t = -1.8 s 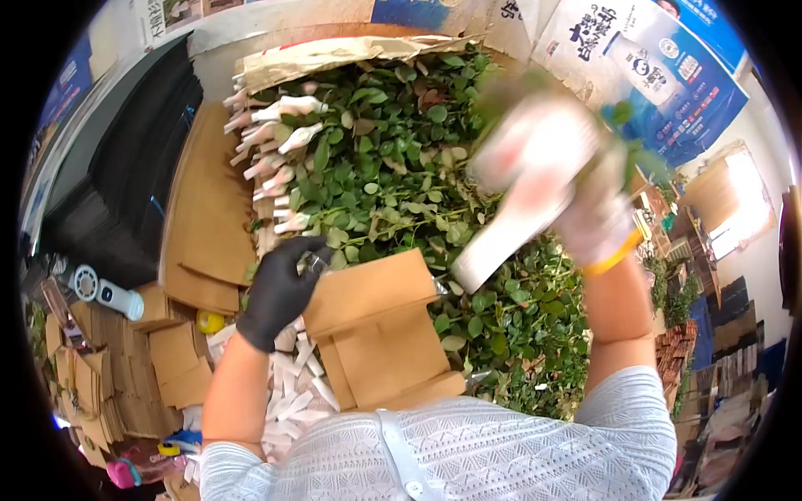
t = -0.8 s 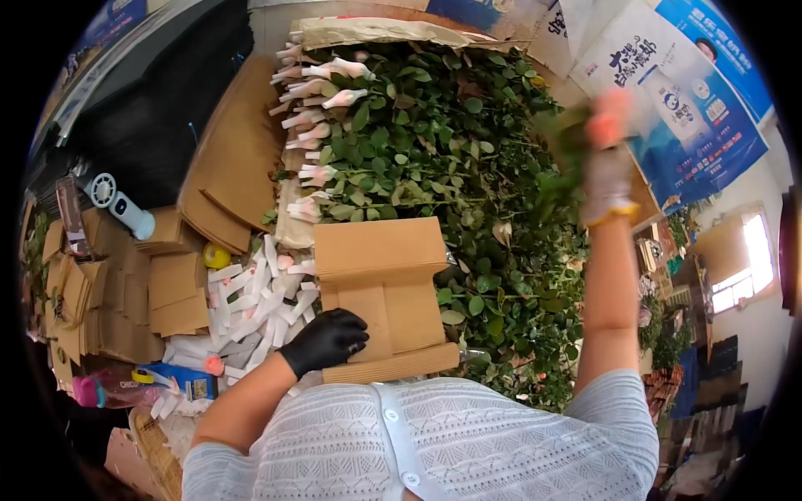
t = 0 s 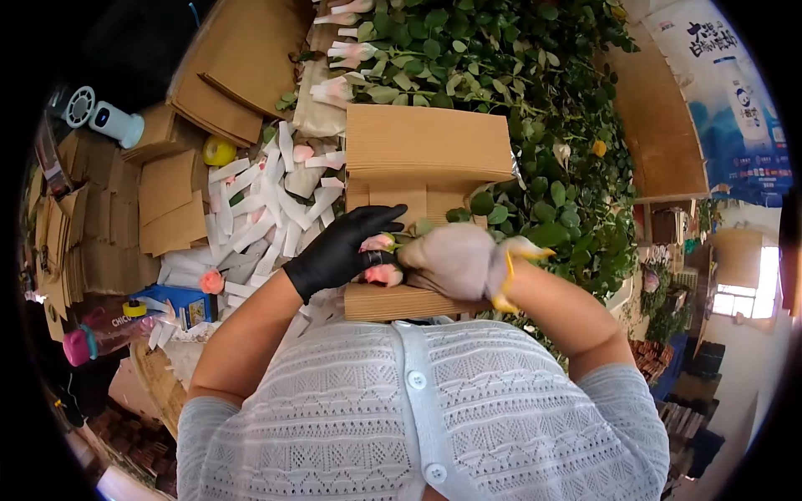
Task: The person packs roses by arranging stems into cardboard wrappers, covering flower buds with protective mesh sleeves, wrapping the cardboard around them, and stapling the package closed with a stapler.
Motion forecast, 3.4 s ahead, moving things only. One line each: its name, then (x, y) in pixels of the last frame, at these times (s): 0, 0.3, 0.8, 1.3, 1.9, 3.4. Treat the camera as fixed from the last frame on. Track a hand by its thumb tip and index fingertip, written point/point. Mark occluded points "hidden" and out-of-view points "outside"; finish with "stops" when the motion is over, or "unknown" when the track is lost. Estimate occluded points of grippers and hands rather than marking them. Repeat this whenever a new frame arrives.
pair of pink roses: (391, 259) (388, 265) (405, 274) (408, 268) (414, 256) (414, 256)
long-stemmed rose with mesh sleeve and yellow leaf: (388, 90) (388, 90) (388, 90) (423, 28) outside hidden
left hand: (385, 258)/(404, 229) (378, 265)/(394, 237) (379, 285)/(389, 250) (372, 281)/(391, 246) outside (292, 95)/(305, 70)
right hand: (419, 275)/(417, 262) (418, 273)/(421, 265) (547, 146)/(542, 139) (575, 59)/(573, 43) (677, 27)/(665, 6) (605, 81)/(608, 39)

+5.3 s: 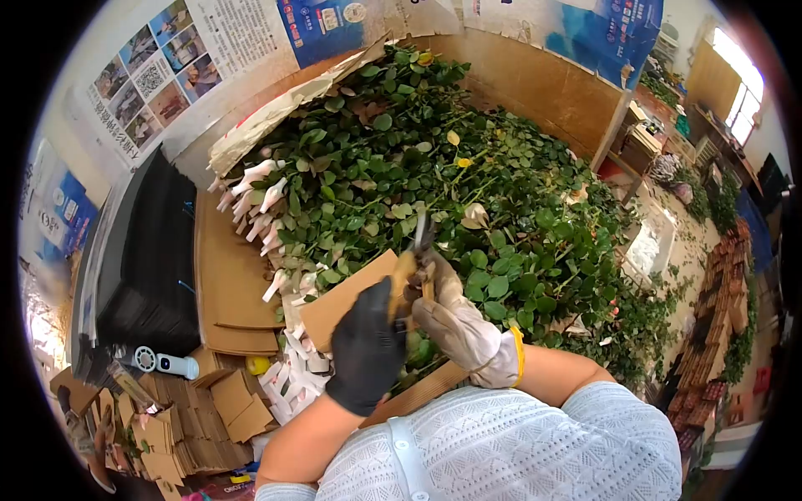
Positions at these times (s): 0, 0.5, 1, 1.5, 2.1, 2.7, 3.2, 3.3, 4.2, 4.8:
bunch of three pink roses: hidden hidden hidden hidden hidden hidden (272, 228) (266, 157) outside (339, 193)
yellow-handled pruning shears: (415, 263) (488, 170) hidden hidden (172, 417) (154, 423) (144, 426) stops
pair of white mesh sleeves: hidden hidden hidden hidden hidden hidden (251, 238) (243, 169) (286, 192) (316, 208)
left hand: (401, 319)/(385, 281) (140, 400)/(125, 414) (118, 358)/(102, 356) (150, 385)/(127, 384) (194, 435)/(187, 431) (153, 433)/(142, 430) (252, 251)/(256, 237) (298, 290)/(289, 266) (340, 255)/(338, 243) (312, 207)/(312, 184)
right hand: (414, 298)/(416, 266) (494, 180)/(497, 169) (480, 160)/(488, 158) (486, 159)/(492, 158) (228, 301)/(215, 290) (311, 222)/(301, 218) (274, 254)/(256, 208) (265, 184)/(259, 166) outside (344, 206)/(317, 172)

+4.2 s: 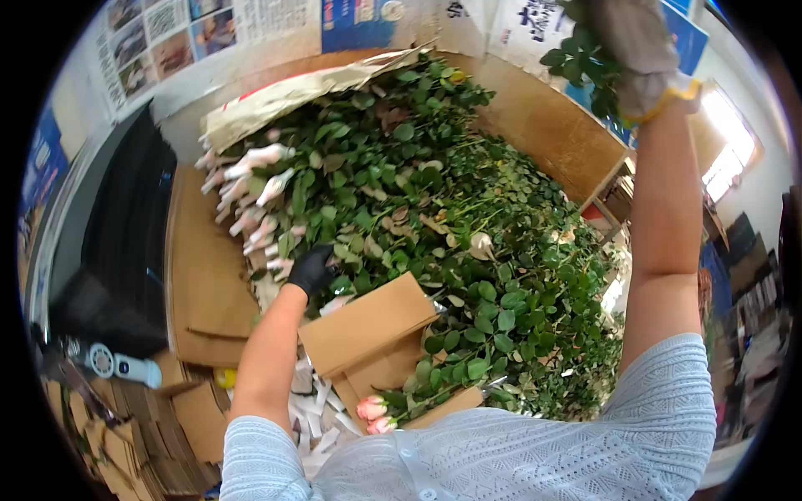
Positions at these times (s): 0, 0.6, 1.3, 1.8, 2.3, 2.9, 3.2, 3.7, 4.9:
bunch of three pink roses: (589, 44) (382, 207) (319, 365) (446, 221) (399, 387) (380, 376) (382, 376) (397, 392) (388, 373)
pair of white mesh sleeves: (322, 192) (354, 218) (309, 438) hidden hidden hidden hidden hidden hidden
left hand: (335, 266)/(334, 252) (349, 216)/(353, 188) (333, 458)/(278, 411) (383, 429)/(374, 404) (385, 426)/(383, 405) (389, 422)/(383, 401) (387, 422)/(371, 391) (385, 419)/(369, 384) (388, 423)/(383, 396)
right hand: outside (385, 221)/(363, 175) (323, 346)/(296, 335) (452, 172)/(395, 185) (430, 381)/(392, 369) (398, 373)/(364, 361) (397, 371)/(368, 361) (399, 391)/(379, 373) (392, 371)/(372, 354)

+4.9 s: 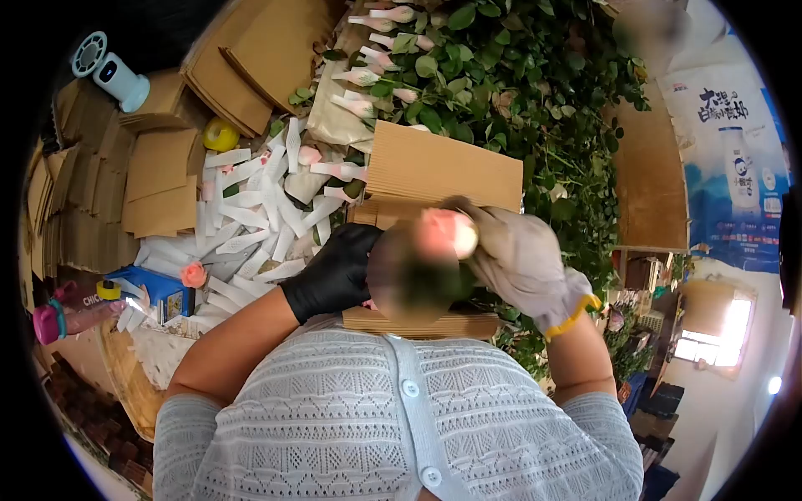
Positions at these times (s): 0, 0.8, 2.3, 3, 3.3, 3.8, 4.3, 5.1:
pair of pink roses: (400, 296) (400, 296) (400, 296) (400, 296) (400, 296) (400, 296) (403, 293) (420, 307)
bunch of three pink roses: (445, 244) (404, 249) (407, 244) stops
single white mesh sleeve: hidden hidden (403, 259) (377, 243) hidden hidden hidden hidden
left hand: (383, 297)/(405, 264) (395, 267)/(407, 243) (394, 265)/(401, 230) (363, 254)/(367, 222) (272, 257)/(297, 246) (378, 294)/(397, 252) (380, 289)/(397, 251) (192, 192)/(156, 167)
right hand: (462, 246)/(454, 213) (466, 248)/(463, 234) (444, 241)/(441, 228) (458, 253)/(442, 223) (478, 289)/(473, 265) (411, 289)/(413, 285) (428, 314)/(419, 305) (540, 285)/(536, 272)

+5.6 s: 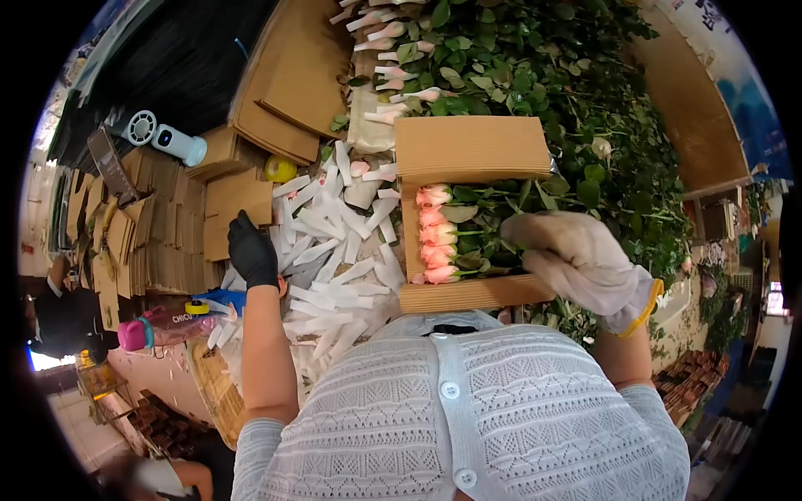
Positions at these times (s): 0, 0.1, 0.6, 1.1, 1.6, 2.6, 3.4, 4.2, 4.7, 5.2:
small cardboard divider sheet: (236, 207) (235, 206) (477, 241) (445, 271) (457, 264) hidden hidden hidden hidden hidden
corrugated cardboard wrapper: (476, 190) (476, 190) (476, 190) (485, 174) (486, 229) (479, 232) (458, 234) stops
grey stapler: hidden hidden hidden hidden hidden hidden hidden (309, 239) (376, 261) (394, 263)
handful of white mesh sleeves: (338, 307) (338, 307) (338, 307) (338, 307) (338, 307) (338, 307) (291, 337) hidden hidden hidden
left hand: (255, 226)/(241, 202) (260, 229)/(248, 197) (390, 240)/(380, 194) (423, 282)/(445, 225) (434, 274)/(464, 232) (448, 255)/(467, 229) (332, 346)/(316, 322) (306, 230)/(331, 231) (346, 295)/(379, 239) (378, 289)/(378, 256)
right hand: (535, 258)/(518, 232) (527, 271)/(512, 249) (488, 240)/(470, 235) (482, 220)/(476, 197) (488, 262)/(477, 249) (588, 245)/(586, 227) (437, 243)/(430, 192) stops

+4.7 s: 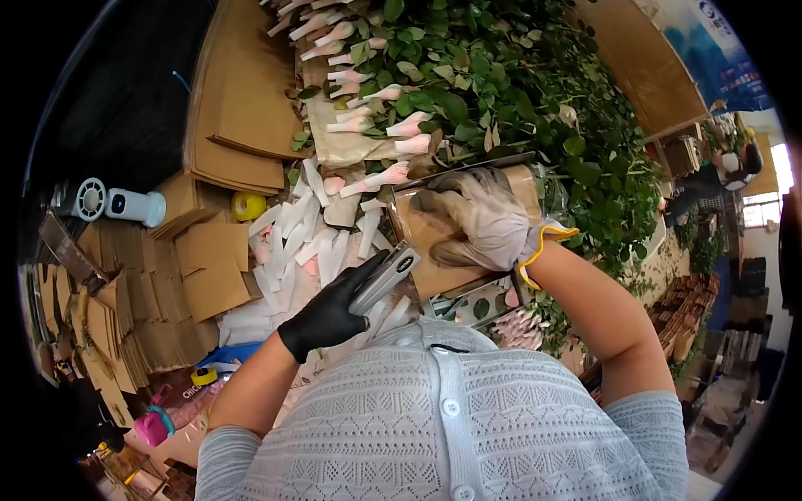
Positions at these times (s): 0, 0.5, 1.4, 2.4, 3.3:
corrugated cardboard wrapper: (466, 233) (474, 244) (435, 267) (495, 243) (522, 217)
grey stapler: (385, 281) (401, 277) (397, 303) (358, 255) (558, 219)
left hand: (363, 324)/(382, 257) (392, 307)/(381, 273) (376, 325)/(376, 298) (370, 257)/(385, 237) (492, 232)/(514, 211)
right hand: (440, 254)/(428, 200) (442, 251)/(429, 200) (440, 248)/(423, 197) (448, 234)/(432, 199) (584, 242)/(572, 224)

